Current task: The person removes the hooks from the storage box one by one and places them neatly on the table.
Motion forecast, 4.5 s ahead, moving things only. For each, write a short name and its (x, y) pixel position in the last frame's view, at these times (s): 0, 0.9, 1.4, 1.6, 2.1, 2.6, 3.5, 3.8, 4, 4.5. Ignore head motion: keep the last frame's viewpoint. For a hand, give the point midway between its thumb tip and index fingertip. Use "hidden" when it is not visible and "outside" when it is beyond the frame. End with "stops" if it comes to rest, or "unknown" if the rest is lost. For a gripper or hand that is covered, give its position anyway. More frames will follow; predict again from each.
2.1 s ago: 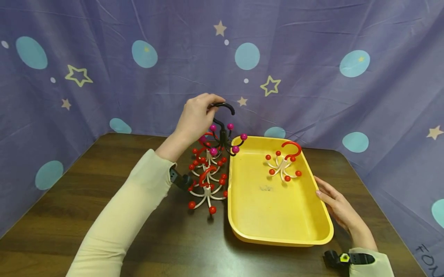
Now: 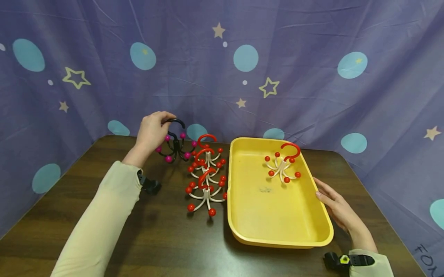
black multi-arm hook with pink ball tips: (176, 144) (181, 151) stops
left hand: (168, 120) (176, 129) (176, 129) (175, 129) (175, 130) (177, 130) (200, 114) (215, 114) (227, 116) (252, 125)

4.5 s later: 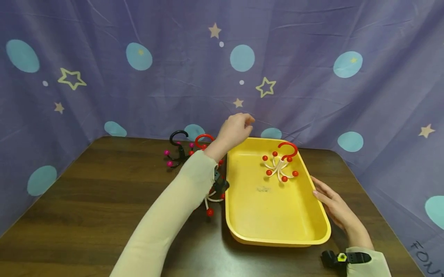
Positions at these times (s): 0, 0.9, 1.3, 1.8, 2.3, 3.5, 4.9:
red and white multi-arm hook: (280, 165) (280, 165) (281, 164) (278, 165) (276, 167) (262, 155) (218, 131)
left hand: (249, 125) (282, 140) (286, 145) (281, 146) (279, 147) (266, 131) (212, 102)

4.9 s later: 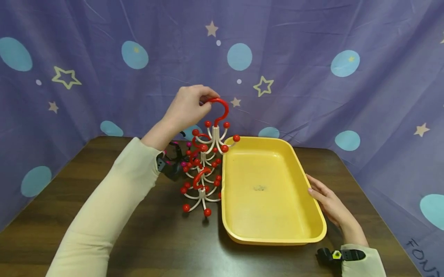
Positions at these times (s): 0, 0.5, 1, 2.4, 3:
red and white multi-arm hook: (216, 131) (189, 130) (170, 138) (167, 168) (169, 171)
left hand: (210, 101) (178, 99) (158, 108) (154, 146) (157, 150)

